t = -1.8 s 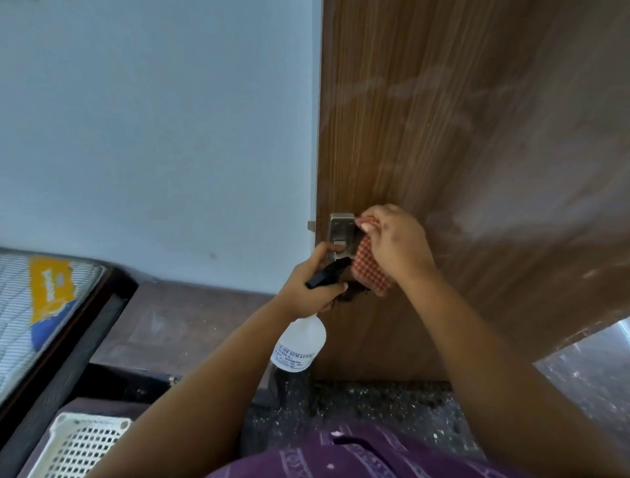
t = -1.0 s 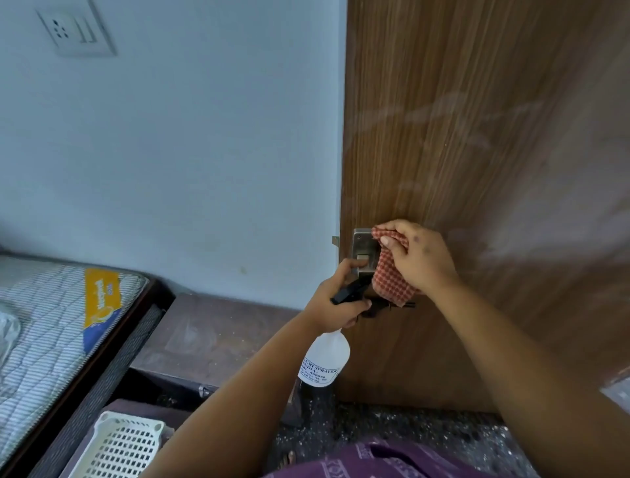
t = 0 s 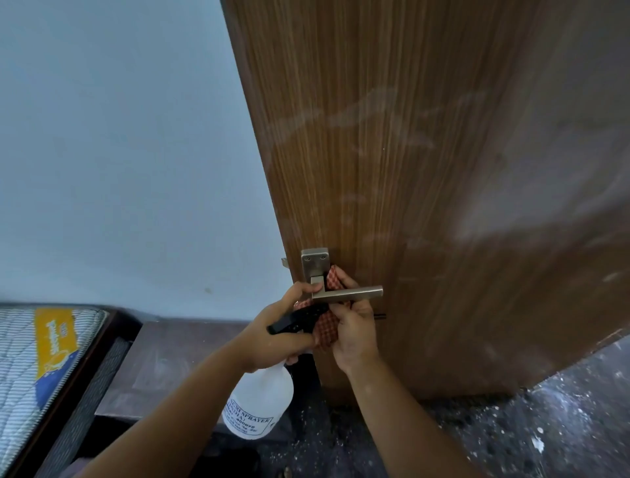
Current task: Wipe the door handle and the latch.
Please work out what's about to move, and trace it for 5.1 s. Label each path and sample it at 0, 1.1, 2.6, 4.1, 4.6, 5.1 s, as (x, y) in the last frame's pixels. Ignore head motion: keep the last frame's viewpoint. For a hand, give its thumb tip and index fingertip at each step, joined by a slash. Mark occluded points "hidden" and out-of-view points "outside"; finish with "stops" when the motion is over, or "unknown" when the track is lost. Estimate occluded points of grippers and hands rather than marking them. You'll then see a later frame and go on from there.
white spray bottle with black trigger: (264, 386) (260, 389) (221, 409) (157, 402) (151, 409) (150, 406)
red checkered cloth: (328, 317) (327, 318) (273, 314) (280, 317) (264, 305) (277, 333)
left hand: (313, 337)/(321, 288) (315, 341)/(324, 289) (257, 341)/(259, 314) (208, 347)/(213, 319) (203, 352)/(210, 323) (199, 351)/(210, 322)
right hand: (326, 299)/(328, 273) (326, 293)/(330, 270) (275, 288)/(287, 291) (296, 303)/(305, 295) (291, 280)/(295, 276) (289, 296)/(297, 285)

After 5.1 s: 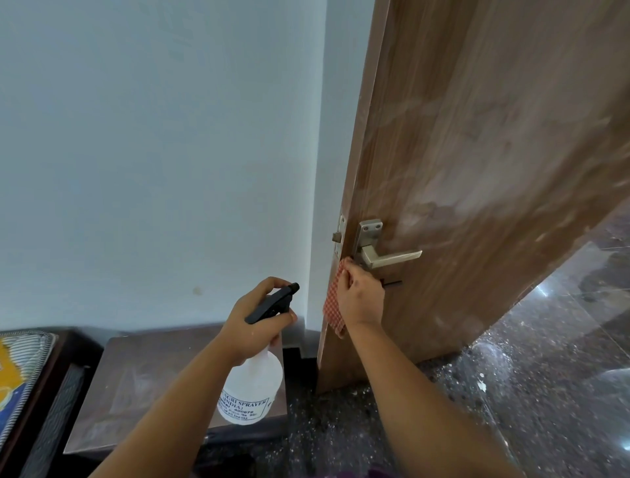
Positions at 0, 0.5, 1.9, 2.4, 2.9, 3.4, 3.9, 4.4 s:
white spray bottle with black trigger: (253, 373) (256, 371) (280, 349) (297, 340) (300, 339) (317, 333) (304, 331) (307, 340)
red checkered cloth: (334, 301) (333, 278) (393, 239) (369, 250) (416, 276) (402, 276) (424, 282) (422, 278)
left hand: (291, 315)/(292, 290) (294, 313)/(296, 288) (320, 292)/(322, 270) (338, 289)/(342, 266) (345, 290)/(349, 268) (363, 284)/(367, 264) (349, 280)/(352, 255) (354, 290)/(356, 266)
right hand: (343, 266)/(346, 257) (340, 255)/(345, 249) (413, 204)/(419, 199) (368, 234)/(379, 225) (412, 254)/(420, 252) (387, 268)/(388, 254) (401, 262)/(398, 250) (410, 260)/(413, 245)

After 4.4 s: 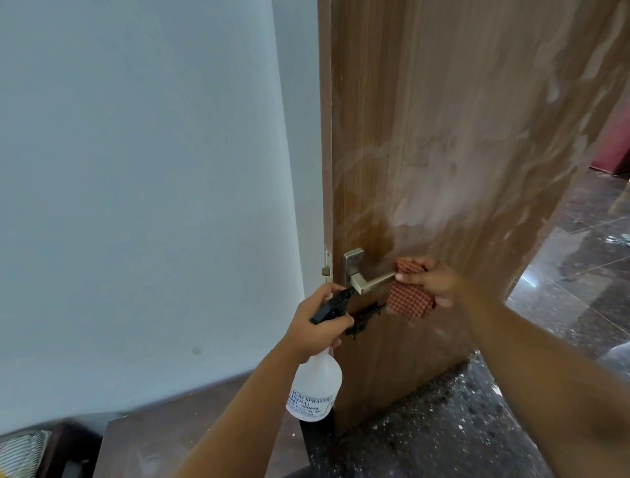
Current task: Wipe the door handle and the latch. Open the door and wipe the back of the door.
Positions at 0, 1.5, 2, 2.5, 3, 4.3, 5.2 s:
white spray bottle with black trigger: (316, 376) (313, 377) (289, 381) (315, 372) (328, 405) outside outside
red checkered cloth: (409, 294) (363, 286) (393, 315) (385, 334) (391, 339) outside outside
brown wooden door: (448, 187) (448, 187) (448, 187) (452, 204) (488, 210) outside outside
left hand: (351, 318)/(347, 295) (341, 320)/(339, 300) (321, 320)/(319, 299) (341, 314)/(337, 297) (352, 337)/(347, 321) outside outside
right hand: (395, 280)/(395, 265) (351, 292)/(355, 275) (392, 294)/(379, 263) (376, 320)/(367, 284) (381, 323)/(372, 285) outside outside

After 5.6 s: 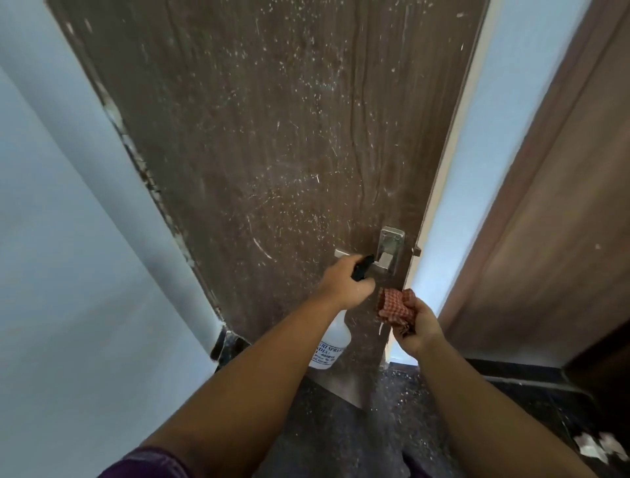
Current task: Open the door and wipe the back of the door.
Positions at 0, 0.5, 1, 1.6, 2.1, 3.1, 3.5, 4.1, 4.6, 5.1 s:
white spray bottle with black trigger: (332, 335) (356, 273) (369, 242) (366, 234) (322, 232) outside outside outside outside outside
red checkered cloth: (396, 309) (383, 269) (384, 239) (380, 237) (347, 230) outside outside hidden outside outside
brown wooden door: (295, 172) (308, 123) (321, 114) (317, 121) outside stops
left hand: (370, 277)/(370, 261) (388, 229)/(389, 219) (395, 201)/(392, 195) (391, 196)/(391, 186) (338, 195)/(338, 194) outside outside outside outside outside
right hand: (402, 301)/(395, 299) (385, 257)/(389, 253) (383, 223)/(388, 219) (381, 220)/(387, 218) (350, 225)/(345, 227) outside outside unknown

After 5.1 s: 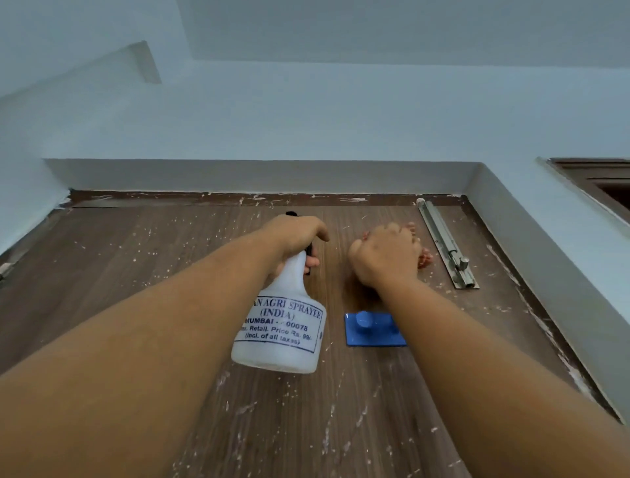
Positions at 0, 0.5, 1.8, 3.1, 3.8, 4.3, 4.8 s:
white spray bottle with black trigger: (282, 317) (264, 303) (228, 288) (198, 293) (135, 317) (42, 293) (26, 306)
red checkered cloth: (421, 256) (406, 232) (425, 230) (407, 255) (413, 259) (289, 259) (323, 253)
left hand: (328, 238)/(321, 245) (317, 229)/(310, 232) (286, 216)/(282, 224) (266, 225)/(263, 230) (218, 246)/(214, 252) (138, 215)/(123, 232) (111, 232)/(102, 242)
right hand: (361, 238)/(374, 240) (403, 230)/(415, 226) (382, 209)/(391, 204) (371, 228)/(379, 225) (358, 232)/(381, 226) (240, 242)/(245, 237) (278, 223)/(286, 217)

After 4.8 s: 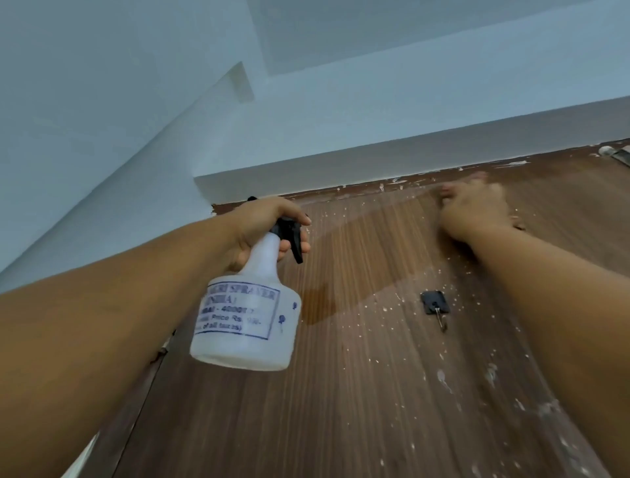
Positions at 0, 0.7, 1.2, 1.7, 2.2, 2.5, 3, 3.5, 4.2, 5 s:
white spray bottle with black trigger: (249, 307) (199, 293) (232, 297) (167, 312) (140, 324) (140, 328) (151, 333) (136, 347) (139, 372) (109, 406)
red checkered cloth: (514, 224) (295, 241) (527, 209) (294, 207) (283, 224) (240, 213) (366, 216) (215, 241) (314, 263) (370, 228)
left hand: (308, 224)/(304, 235) (257, 219)/(251, 227) (292, 224)/(284, 229) (229, 241)/(224, 246) (187, 248)/(187, 261) (185, 256)/(186, 266) (209, 263)/(207, 272) (187, 267)/(189, 272) (194, 284)/(193, 290) (192, 311)/(184, 316)
right hand: (447, 199)/(448, 194) (245, 245)/(241, 239) (473, 189)/(491, 184) (283, 228)/(278, 213) (242, 226)/(244, 213) (223, 235)/(225, 226) (326, 208)/(336, 200) (213, 279)/(205, 250) (259, 267)/(260, 238) (339, 258)/(348, 226)

